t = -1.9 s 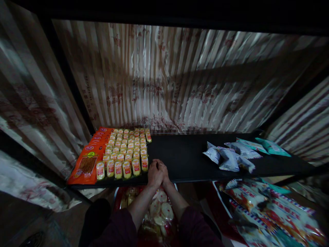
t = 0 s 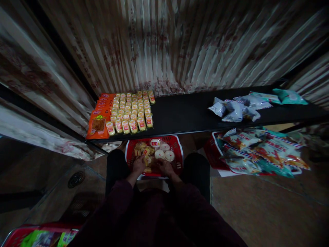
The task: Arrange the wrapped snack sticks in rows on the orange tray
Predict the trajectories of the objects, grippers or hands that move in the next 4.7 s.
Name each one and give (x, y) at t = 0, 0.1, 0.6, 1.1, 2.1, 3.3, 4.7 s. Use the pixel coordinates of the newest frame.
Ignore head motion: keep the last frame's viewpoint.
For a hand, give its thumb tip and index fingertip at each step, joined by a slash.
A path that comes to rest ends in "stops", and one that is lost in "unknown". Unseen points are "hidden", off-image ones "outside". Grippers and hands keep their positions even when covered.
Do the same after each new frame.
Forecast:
yellow wrapped snack with red label: hidden hidden (149, 156) (150, 158) (155, 155) (156, 156) (154, 153)
left hand: (143, 161)/(145, 156) (142, 160)/(143, 154) (147, 161)/(148, 154) (147, 162)/(146, 156) (151, 160)/(150, 150) (156, 155)/(155, 153) (155, 153)/(153, 153)

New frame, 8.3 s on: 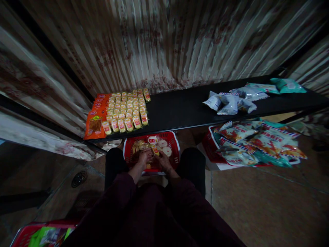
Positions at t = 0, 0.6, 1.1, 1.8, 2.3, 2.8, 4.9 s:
yellow wrapped snack with red label: (155, 150) (156, 148) (160, 141) (161, 120) (158, 111) (156, 106) hidden
left hand: (152, 152)/(152, 149) (155, 151)/(153, 149) (156, 145)/(157, 141) (156, 130)/(160, 125) (156, 120)/(158, 114) (158, 113)/(158, 107) unknown
right hand: (154, 155)/(155, 151) (158, 152)/(158, 150) (162, 145)/(162, 142) (163, 123)/(164, 120) (160, 113)/(160, 111) (157, 108)/(158, 106) unknown

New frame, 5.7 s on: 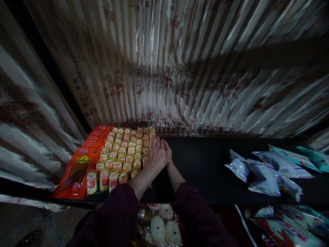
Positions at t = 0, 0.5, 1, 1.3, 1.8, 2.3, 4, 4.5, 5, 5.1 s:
yellow wrapped snack with red label: hidden hidden hidden hidden hidden hidden hidden (137, 239) (143, 239) (146, 240)
left hand: (162, 147)/(162, 141) (158, 149)/(156, 143) (157, 151)/(157, 143) (160, 157)/(158, 150) (161, 177)/(161, 166) (161, 196)/(160, 179) outside outside/(137, 243) (135, 242)/(138, 235) (138, 239)/(141, 231)

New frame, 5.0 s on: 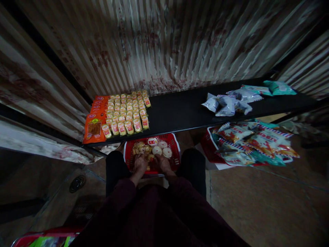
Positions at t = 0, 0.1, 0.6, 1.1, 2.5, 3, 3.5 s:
yellow wrapped snack with red label: (150, 158) (152, 157) (153, 154) (151, 157) (156, 151) stops
left hand: (145, 159)/(147, 157) (147, 157)/(148, 155) (152, 156)/(148, 148) (150, 155)/(148, 152) (158, 152)/(155, 150) (159, 151)/(157, 151) (157, 154)/(155, 153)
right hand: (156, 158)/(155, 156) (157, 157)/(156, 155) (156, 155)/(154, 153) (156, 155)/(155, 154) (158, 156)/(159, 154) stops

